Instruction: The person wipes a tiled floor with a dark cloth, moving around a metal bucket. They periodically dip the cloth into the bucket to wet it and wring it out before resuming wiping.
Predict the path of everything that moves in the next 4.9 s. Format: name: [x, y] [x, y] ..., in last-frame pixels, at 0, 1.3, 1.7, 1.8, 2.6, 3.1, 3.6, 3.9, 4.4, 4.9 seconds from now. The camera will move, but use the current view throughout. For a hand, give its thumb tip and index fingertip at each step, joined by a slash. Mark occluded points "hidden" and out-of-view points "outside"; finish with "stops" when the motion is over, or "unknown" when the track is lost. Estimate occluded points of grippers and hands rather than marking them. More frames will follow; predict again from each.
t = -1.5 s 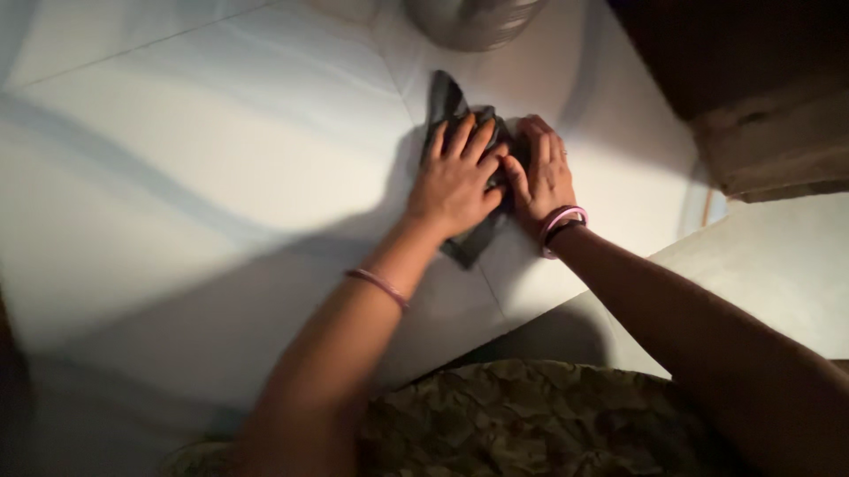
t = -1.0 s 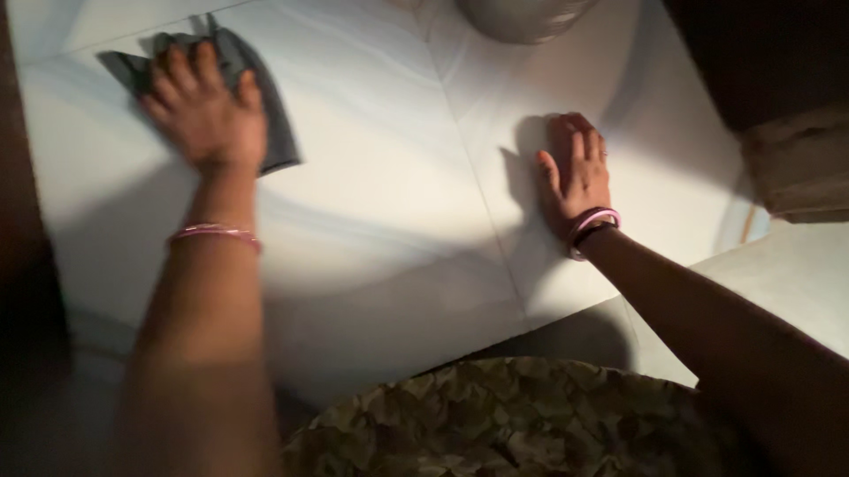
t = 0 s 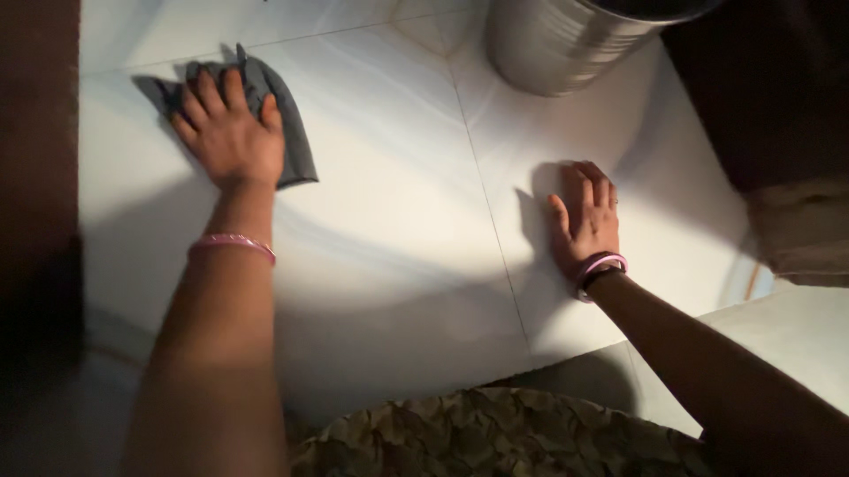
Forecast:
dark grey cloth: [241, 114] [467, 160] [402, 96] [321, 80] [468, 188] [387, 278] [264, 197] [167, 288] [419, 214] [146, 314]
left hand: [281, 101]/[239, 70] [506, 164]/[484, 129] [439, 100]/[418, 57] [356, 74]/[321, 33] [497, 202]/[488, 166] [422, 263]/[394, 236] [298, 187]/[262, 152] [194, 267]/[144, 249] [458, 231]/[447, 181] [191, 315]/[163, 266]
right hand: [554, 195]/[571, 166] [555, 195]/[563, 157] [553, 195]/[561, 159] [549, 198]/[558, 160] [565, 169]/[564, 142] [511, 157]/[488, 137] [453, 248]/[427, 164] [455, 245]/[422, 173] [464, 235]/[448, 135] [466, 251]/[450, 146]

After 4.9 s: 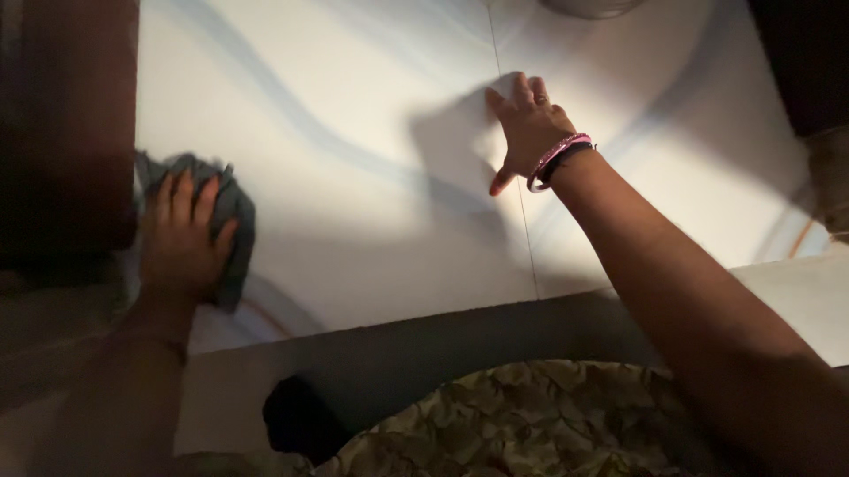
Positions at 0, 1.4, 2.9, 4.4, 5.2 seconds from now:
dark grey cloth: [199, 219] [665, 247] [525, 147] [728, 291] [728, 291]
metal bucket: [593, 7] [593, 7] outside [822, 269] outside
left hand: [236, 227]/[216, 178] [680, 212]/[687, 210] [555, 153]/[550, 118] [770, 142]/[781, 144] outside
right hand: [494, 197]/[491, 91] [719, 69]/[730, 39] [716, 1]/[717, 6] outside/[835, 364] outside

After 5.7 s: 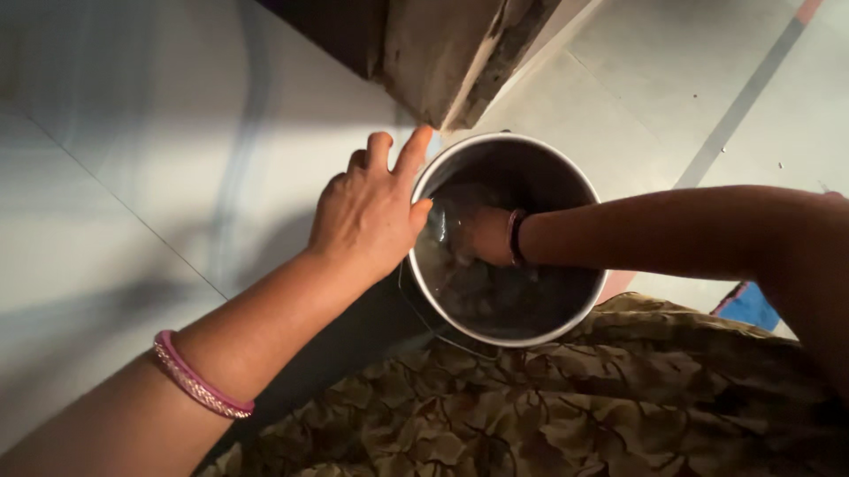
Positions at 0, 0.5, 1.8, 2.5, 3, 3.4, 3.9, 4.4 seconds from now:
dark grey cloth: [451, 228] [515, 196] [525, 211] [524, 176] hidden hidden hidden hidden
left hand: [424, 210]/[417, 128] [479, 169]/[486, 150] [505, 181]/[509, 182] [547, 154]/[518, 152] [559, 184]/[555, 152] [562, 175]/[560, 125] [590, 224]/[553, 193] [583, 209]/[552, 202]
right hand: [472, 255]/[454, 249] [518, 187]/[492, 175] [522, 158]/[508, 183] [527, 156]/[506, 173] [531, 174]/[512, 169] [536, 157]/[504, 173] [535, 107]/[472, 164] [544, 181]/[506, 207]

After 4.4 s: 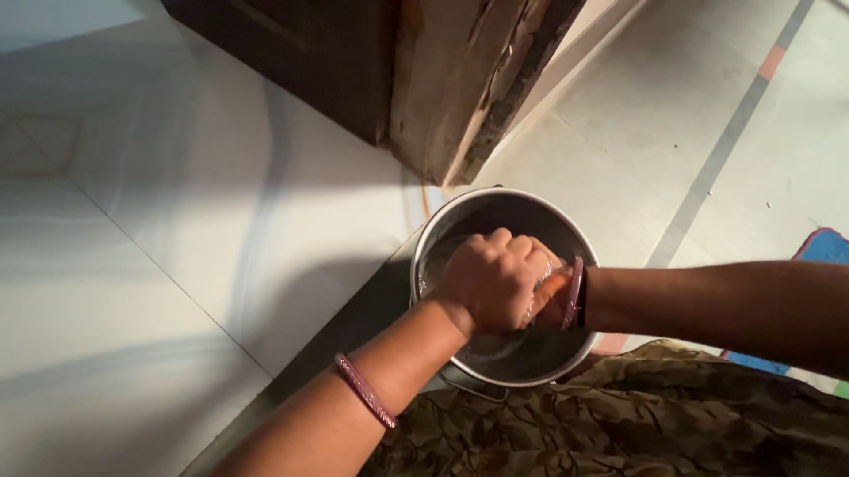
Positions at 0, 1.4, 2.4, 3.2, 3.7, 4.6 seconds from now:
dark grey cloth: hidden hidden [493, 235] [557, 100] [20, 9] outside
left hand: [558, 275]/[530, 266] [578, 206]/[550, 191] [499, 247]/[479, 248] [425, 126]/[435, 104] outside outside
right hand: [525, 239]/[490, 263] [535, 227]/[535, 230] [500, 203]/[488, 207] [524, 69]/[504, 85] outside outside

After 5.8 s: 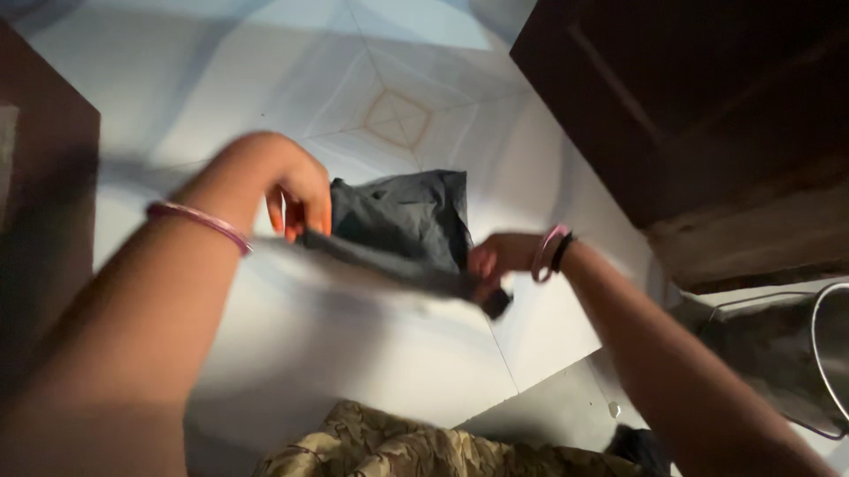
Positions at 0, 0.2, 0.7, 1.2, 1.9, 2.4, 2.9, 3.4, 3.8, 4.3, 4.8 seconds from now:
dark grey cloth: [398, 232] [373, 206] [342, 205] [263, 188] [281, 170] [200, 151] [281, 80] [354, 179] [208, 190] [451, 200] [340, 215]
left hand: [313, 229]/[319, 233] [277, 130]/[271, 130] [406, 254]/[431, 222] [401, 195]/[389, 169] [238, 137]/[238, 130] [257, 178]/[240, 136] [328, 91]/[302, 59] [393, 199]/[380, 162] [268, 180]/[227, 159] [499, 222]/[479, 185] [388, 224]/[371, 192]
right hand: [475, 292]/[467, 276] [476, 181]/[483, 155] [473, 243]/[475, 169] [442, 245]/[435, 155] [469, 238]/[470, 156] [456, 247]/[455, 156] [443, 252]/[437, 155] [448, 237]/[444, 154] [436, 225]/[437, 164] [467, 178]/[478, 163] [365, 236]/[364, 183]

